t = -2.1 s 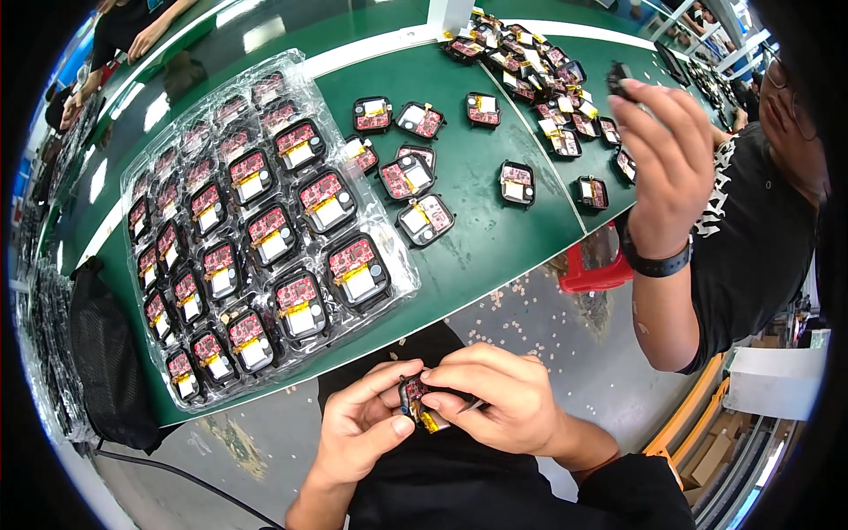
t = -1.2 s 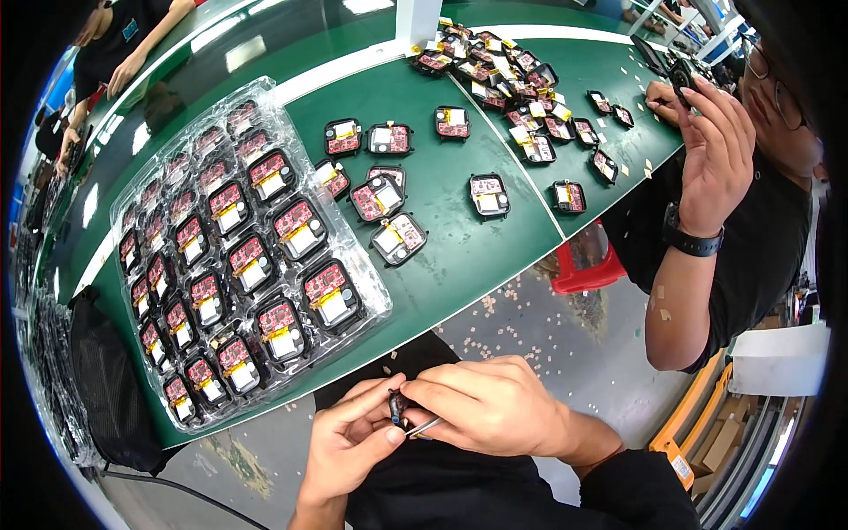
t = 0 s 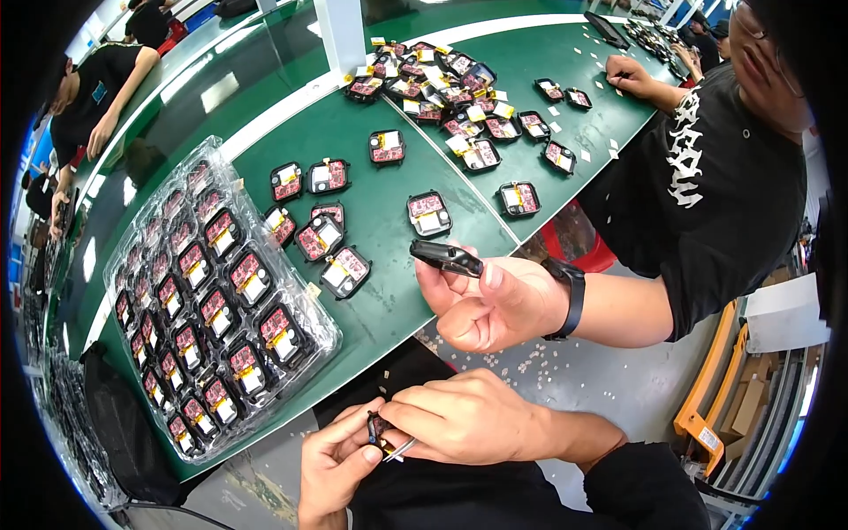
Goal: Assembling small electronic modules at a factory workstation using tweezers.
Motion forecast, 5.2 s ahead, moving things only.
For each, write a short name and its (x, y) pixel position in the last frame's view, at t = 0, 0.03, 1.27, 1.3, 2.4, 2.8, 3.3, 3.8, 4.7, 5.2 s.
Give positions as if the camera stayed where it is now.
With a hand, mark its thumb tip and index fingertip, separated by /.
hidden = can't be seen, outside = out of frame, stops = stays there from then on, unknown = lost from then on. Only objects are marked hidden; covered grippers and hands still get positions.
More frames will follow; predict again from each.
black module with red circuit board and dangling battery: (375, 428) (375, 429) (393, 435) (393, 436) (381, 438) (375, 442) (377, 456) (403, 424) (322, 472) (285, 489)
metal tweezers: (400, 448) (401, 448) (492, 243) (485, 237) (438, 240) (446, 245) (471, 269) (518, 241) hidden hidden
black module with red circuit board and seated battery: (447, 258) (447, 258) (437, 230) (438, 229) (396, 278) (400, 283) (417, 302) (430, 253) hidden hidden
left hand: (381, 450)/(376, 401) (381, 450)/(377, 401) (384, 453)/(382, 404) (385, 452)/(383, 403) (372, 457)/(375, 410) (375, 463)/(370, 415) (394, 484)/(357, 444) (421, 445)/(407, 435) (392, 511)/(363, 489) (279, 510)/(273, 452)
right hand: (400, 441)/(386, 401) (400, 441)/(386, 401) (451, 238)/(451, 199) (447, 229)/(445, 193) (356, 276)/(356, 259) (364, 280)/(367, 263) (403, 299)/(404, 284) (424, 256)/(424, 225) unknown

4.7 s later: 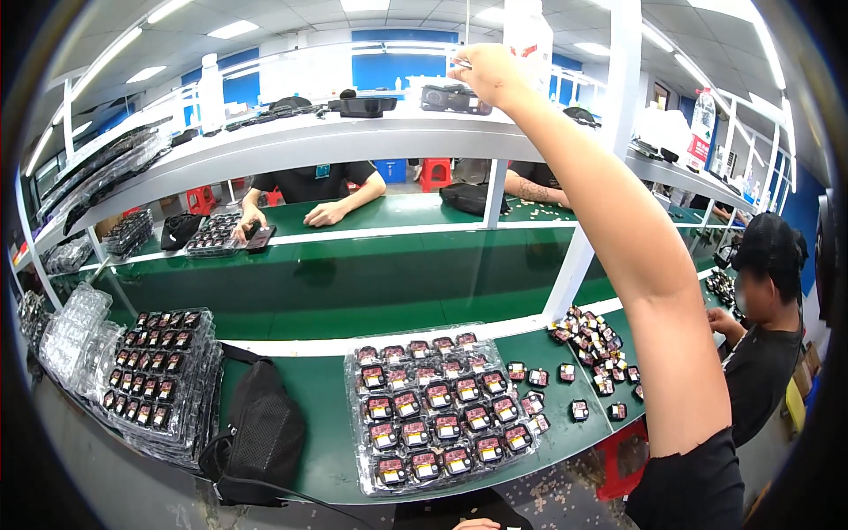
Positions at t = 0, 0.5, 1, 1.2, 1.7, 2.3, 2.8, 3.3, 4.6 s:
black module with red circuit board and dangling battery: (491, 510) (456, 518) outside (456, 528) (458, 527) (457, 527) (453, 518) stops
metal tweezers: (466, 32) (488, 237) (474, 511) (475, 503) (447, 516) (448, 516) (463, 498) (469, 496) (473, 495)
left hand: outside outside/(452, 497) outside/(450, 507) outside/(450, 505) outside/(450, 509) outside/(453, 508) (429, 525)/(453, 503) (448, 514)/(454, 500) (449, 508)/(459, 506)
right hand: (449, 64)/(460, 59) (491, 443)/(466, 414) (483, 518)/(474, 500) (479, 513)/(471, 493) (470, 522)/(455, 503) (472, 521)/(451, 501) (465, 518)/(460, 499) (460, 512)/(454, 495) (463, 515)/(453, 494)

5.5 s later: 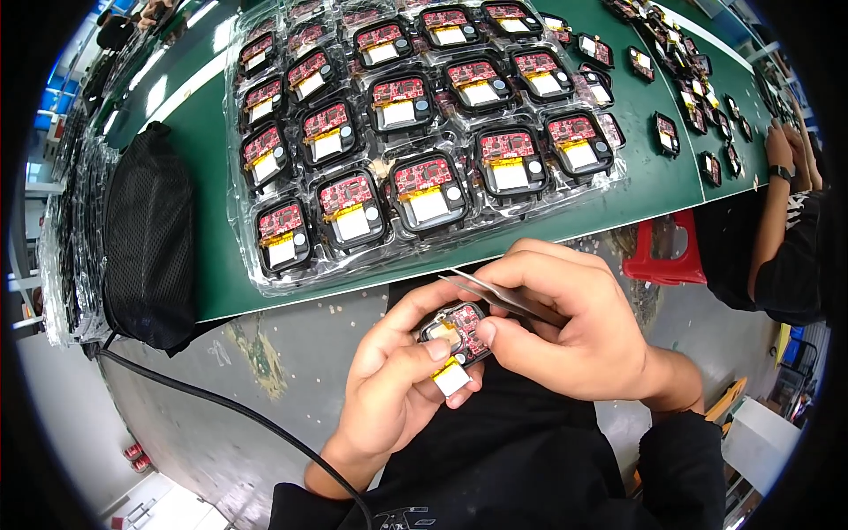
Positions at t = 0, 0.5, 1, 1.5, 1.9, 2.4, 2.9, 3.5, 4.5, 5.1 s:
black module with red circuit board and dangling battery: (456, 335) (493, 344) (531, 359) (579, 305) (639, 258) (658, 242) (649, 255) (611, 283) (602, 272) (642, 252)
metal tweezers: (506, 298) (531, 298) (545, 330) (616, 290) (673, 254) (682, 255) (672, 266) (652, 284) (639, 261) (659, 282)
left hand: (436, 334)/(462, 279) (519, 391)/(465, 267) (562, 395)/(516, 272) (578, 347)/(548, 265) (663, 276)/(620, 225) (679, 256)/(639, 209) (656, 301)/(644, 216) (620, 327)/(611, 243) (620, 305)/(571, 224) (666, 287)/(618, 208)
right hand: (488, 329)/(480, 293) (516, 320)/(518, 301) (555, 342)/(559, 319) (618, 301)/(620, 289) (667, 261)/(669, 231) (679, 260)/(679, 233) (659, 275)/(680, 247) (641, 295)/(636, 263) (629, 280)/(646, 233) (650, 290)/(668, 272)

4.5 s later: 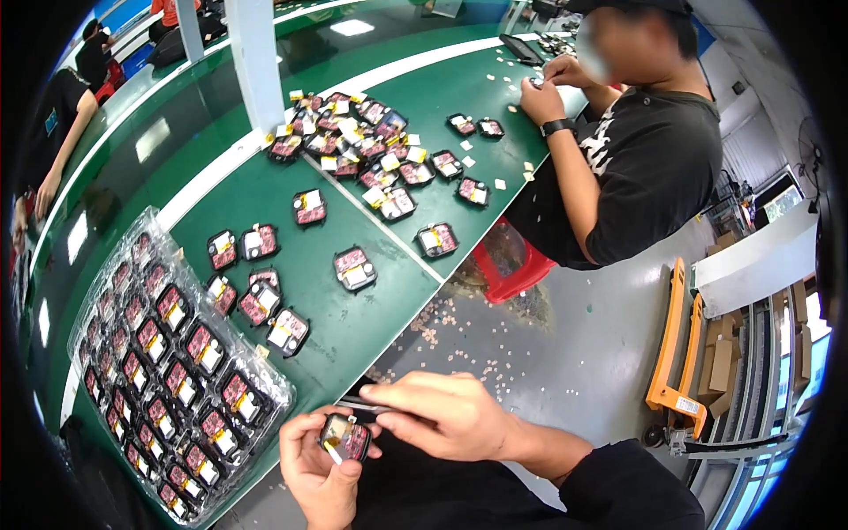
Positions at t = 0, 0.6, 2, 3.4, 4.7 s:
black module with red circuit board and dangling battery: (344, 439) (367, 408) (369, 333) hidden (373, 342)
metal tweezers: (378, 408) (420, 402) (405, 333) (417, 350) (424, 347)
left hand: (355, 466)/(314, 408) (395, 430)/(340, 376) (403, 354)/(342, 306) unknown
right hand: (385, 421)/(365, 389) (419, 409)/(419, 393) (422, 348)/(416, 325) (416, 357)/(407, 330) (422, 357)/(419, 328)

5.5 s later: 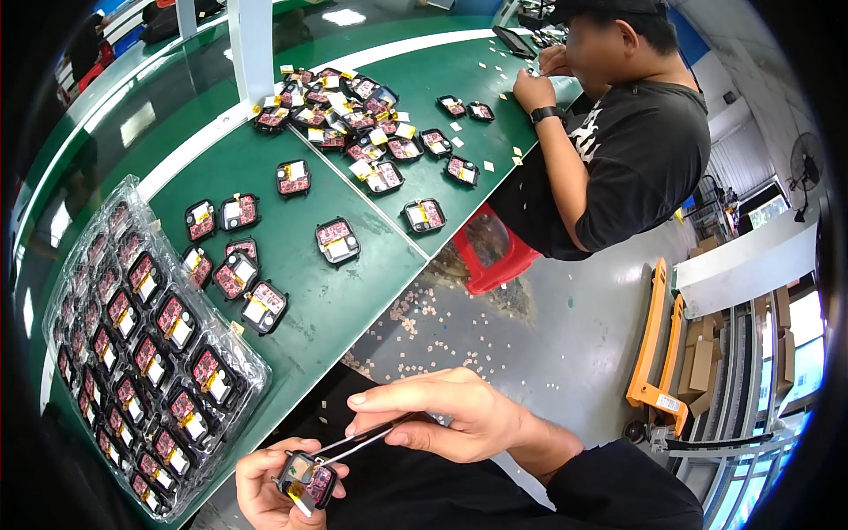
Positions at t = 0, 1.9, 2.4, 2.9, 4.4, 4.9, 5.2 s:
black module with red circuit board and dangling battery: (306, 480) (284, 477) (281, 472) (278, 466) (286, 463) (286, 463) (283, 457)
metal tweezers: (364, 436) (318, 444) (318, 447) (319, 439) (317, 445) (321, 442) (337, 435)
left hand: (315, 512)/(274, 442) (255, 504)/(261, 434) (268, 498)/(253, 437) (275, 486)/(237, 453) (294, 482)/(251, 456) (295, 484)/(251, 459) (304, 482)/(245, 451)
right hand: (389, 440)/(352, 398) (375, 431)/(344, 433) (376, 441)/(344, 437) (375, 426)/(344, 425) (369, 449)/(346, 437) (375, 439)/(348, 430) (384, 420)/(369, 418)

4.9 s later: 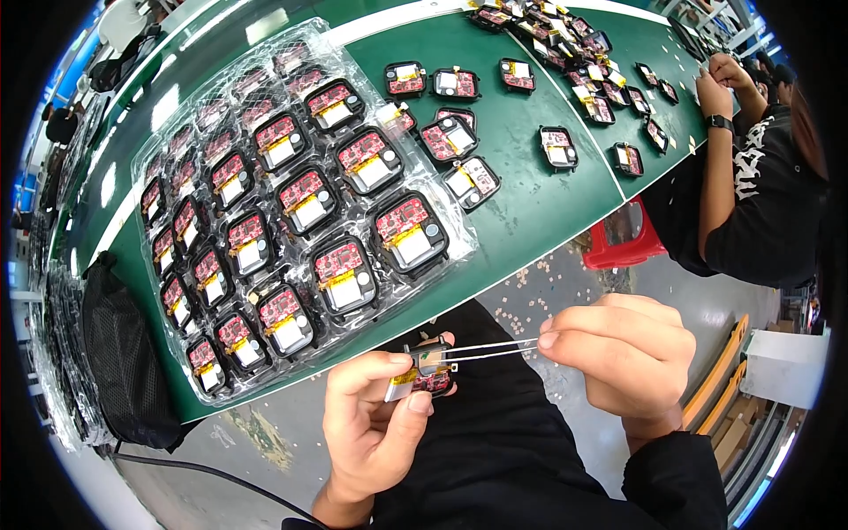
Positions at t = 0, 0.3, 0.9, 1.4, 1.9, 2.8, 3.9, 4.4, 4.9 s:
black module with red circuit board and dangling battery: (427, 368) (430, 360) (470, 344) (498, 326) (503, 327) (491, 323) (467, 327) (457, 318) (446, 316)
metal tweezers: (496, 350) (513, 346) (538, 342) (554, 328) (558, 319) (548, 316) (516, 327) (513, 324) (502, 334)
left hand: (425, 396)/(381, 354) (444, 396)/(380, 342) (518, 383)/(434, 286) (551, 360)/(473, 282) (554, 357)/(483, 283) (546, 353)/(460, 274) (507, 360)/(439, 270) (488, 347)/(434, 274) (460, 350)/(428, 283)
right hand: (553, 361)/(545, 339) (564, 342)/(568, 333) (575, 357)/(585, 349) (586, 346)/(596, 335) (584, 337)/(598, 327) (585, 341)/(593, 322) (540, 347)/(538, 312) (538, 347)/(535, 315) (532, 355)/(529, 322)

